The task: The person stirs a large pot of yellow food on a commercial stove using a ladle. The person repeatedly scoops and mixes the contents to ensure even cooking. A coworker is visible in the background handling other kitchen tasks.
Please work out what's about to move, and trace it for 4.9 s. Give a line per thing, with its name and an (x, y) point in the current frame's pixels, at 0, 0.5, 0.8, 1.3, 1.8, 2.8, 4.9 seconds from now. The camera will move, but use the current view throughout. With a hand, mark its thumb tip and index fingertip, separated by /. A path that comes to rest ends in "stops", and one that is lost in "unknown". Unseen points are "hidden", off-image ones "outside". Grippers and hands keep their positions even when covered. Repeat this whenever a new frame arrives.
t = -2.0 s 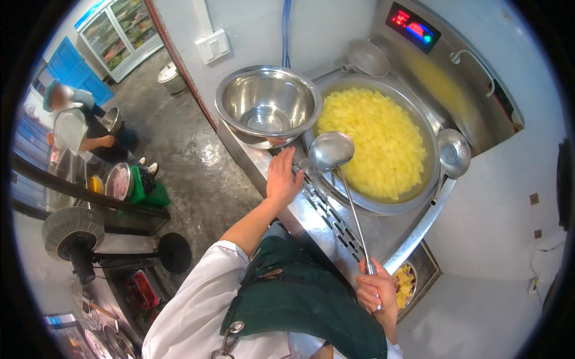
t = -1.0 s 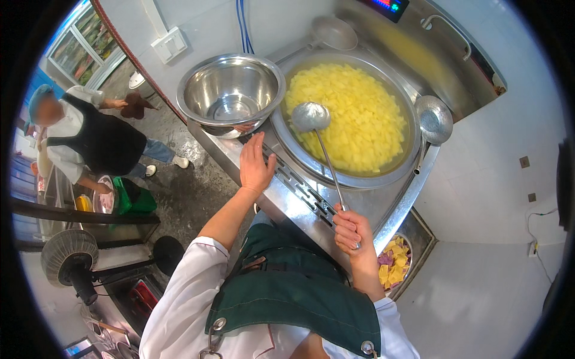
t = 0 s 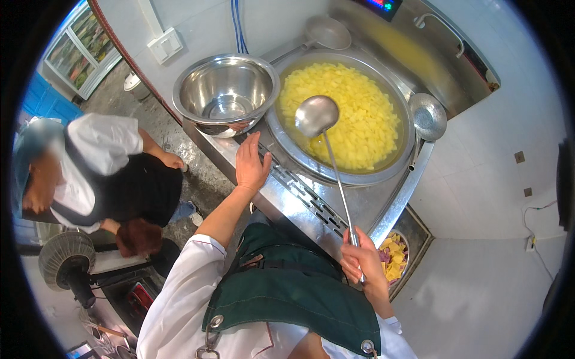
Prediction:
long-handled steel ladle: (333, 163) (348, 168) (348, 169) (346, 171) (327, 172) (325, 155) (353, 132)
right hand: (343, 248)/(347, 241) (357, 226)/(358, 219) (356, 226)/(357, 220) (356, 227)/(357, 220) (348, 249)/(348, 240) (338, 213)/(338, 208) (366, 166)/(363, 149)

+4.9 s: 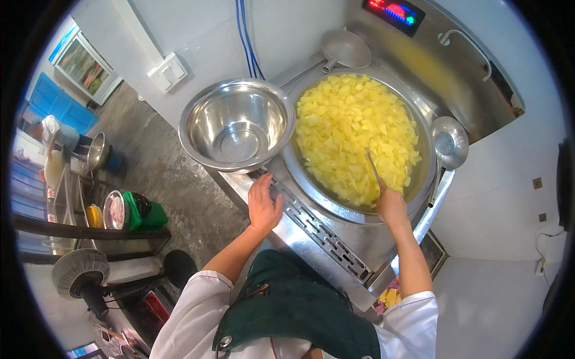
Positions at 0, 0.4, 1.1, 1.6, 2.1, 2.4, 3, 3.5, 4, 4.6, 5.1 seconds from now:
long-handled steel ladle: (372, 163) (374, 133) (379, 144) (389, 172) (417, 144) (424, 143) (382, 178) (373, 173) (430, 146) (385, 177) (375, 183)
left hand: (278, 196)/(269, 174) (280, 195)/(271, 175) (291, 189)/(278, 170) (294, 183)/(282, 167) (294, 185)/(282, 169) (294, 188)/(281, 171) (289, 194)/(276, 176) (282, 192)/(271, 175) (291, 189)/(279, 172) (291, 192)/(278, 175) (283, 189)/(272, 173)
right hand: (384, 200)/(382, 181) (389, 185)/(390, 167) (395, 188)/(394, 174) (414, 212)/(415, 201) (441, 204)/(445, 194) (435, 194)/(435, 189) (395, 192)/(397, 200) (384, 216)/(388, 211) (441, 205)/(443, 191) (394, 192)/(397, 193) (391, 219)/(387, 211)

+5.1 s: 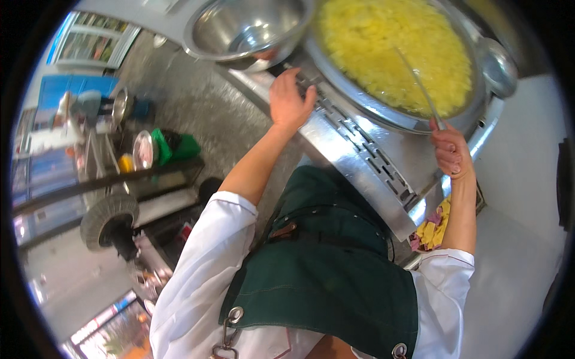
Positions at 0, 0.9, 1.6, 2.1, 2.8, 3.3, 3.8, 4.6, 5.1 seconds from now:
long-handled steel ladle: (420, 85) (442, 130) (416, 64) (443, 19) (435, 76) (424, 69) (416, 22) (386, 27) (429, 74)
left hand: (312, 89)/(298, 71) (322, 83)/(308, 69) (323, 88)/(310, 70) (322, 92)/(310, 74) (307, 95)/(300, 77) (309, 93)/(302, 77) stops
right hand: (439, 131)/(434, 120) (474, 174)/(466, 152) (427, 95)/(424, 82) (482, 85)/(478, 82) (440, 104)/(443, 100) (456, 137)/(461, 135) (418, 70)/(420, 69) (419, 76)/(417, 58) (478, 139)/(469, 106)

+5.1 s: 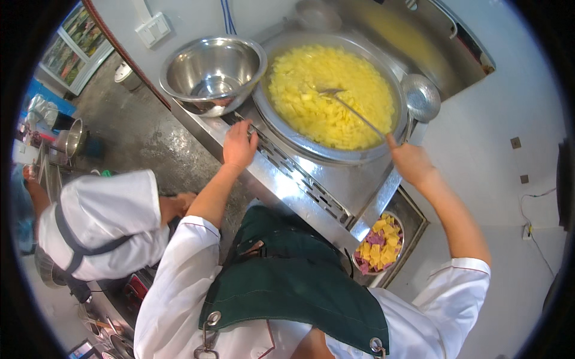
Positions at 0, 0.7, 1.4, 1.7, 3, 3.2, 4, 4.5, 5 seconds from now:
long-handled steel ladle: (355, 112) (380, 160) (349, 109) (350, 96) (333, 120) (335, 118) (404, 136) (347, 146) (336, 143)
right hand: (401, 155)/(390, 131) (431, 212)/(420, 187) (366, 135)/(363, 121) (361, 122)/(363, 115) (339, 147)/(345, 142) (345, 157)/(350, 153) (405, 175)/(408, 167) (346, 170)/(347, 165) (338, 184)/(343, 179)

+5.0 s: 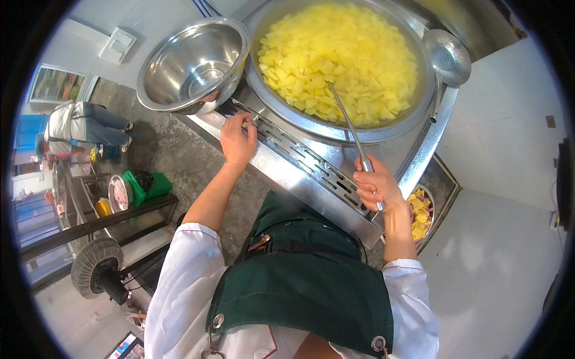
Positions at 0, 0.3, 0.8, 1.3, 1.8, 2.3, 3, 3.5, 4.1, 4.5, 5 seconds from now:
long-handled steel ladle: (349, 124) (349, 119) (353, 139) (349, 145) (351, 152) (355, 147) (360, 96) (357, 94) (410, 22) (412, 35) (414, 48)
left hand: (250, 123)/(249, 116) (250, 122)/(249, 116) (251, 123)/(250, 118) (294, 85)/(293, 84) (322, 92)/(316, 83) (331, 86)/(330, 77) (271, 124)/(263, 120) (269, 129)/(265, 125) (269, 130)/(265, 129) stops
right hand: (354, 174)/(360, 167) (358, 194)/(364, 185) (363, 222)/(370, 212) (363, 236)/(369, 226) (365, 234)/(373, 226) (373, 223)/(375, 213) (390, 198)/(393, 179) (374, 173)/(376, 172) (428, 104)/(435, 98) (452, 97)/(459, 96) (437, 112)/(440, 111)

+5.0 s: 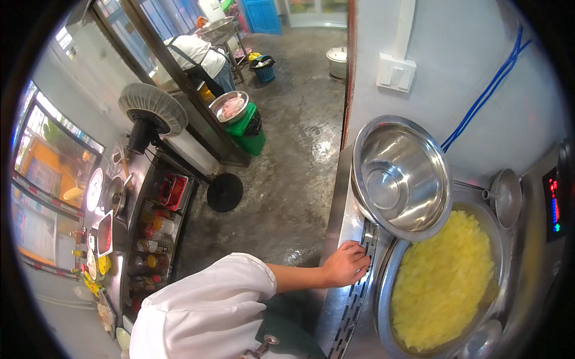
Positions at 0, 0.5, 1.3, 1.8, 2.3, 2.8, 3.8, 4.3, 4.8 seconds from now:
long-handled steel ladle: (476, 319) (430, 323) (439, 356) outside (421, 318) (452, 296) (430, 321) outside outside
left hand: (365, 268)/(364, 265) (366, 267)/(365, 264) (367, 258)/(364, 258) (367, 259)/(364, 257) (363, 257)/(360, 258) (361, 252)/(359, 250) (365, 252)/(359, 253) (368, 255)/(363, 254) (367, 258)/(363, 257)
right hand: outside (419, 341)/(419, 343) outside outside (396, 345)/(397, 341) (424, 321)/(432, 311) (397, 354)/(414, 340) outside outside

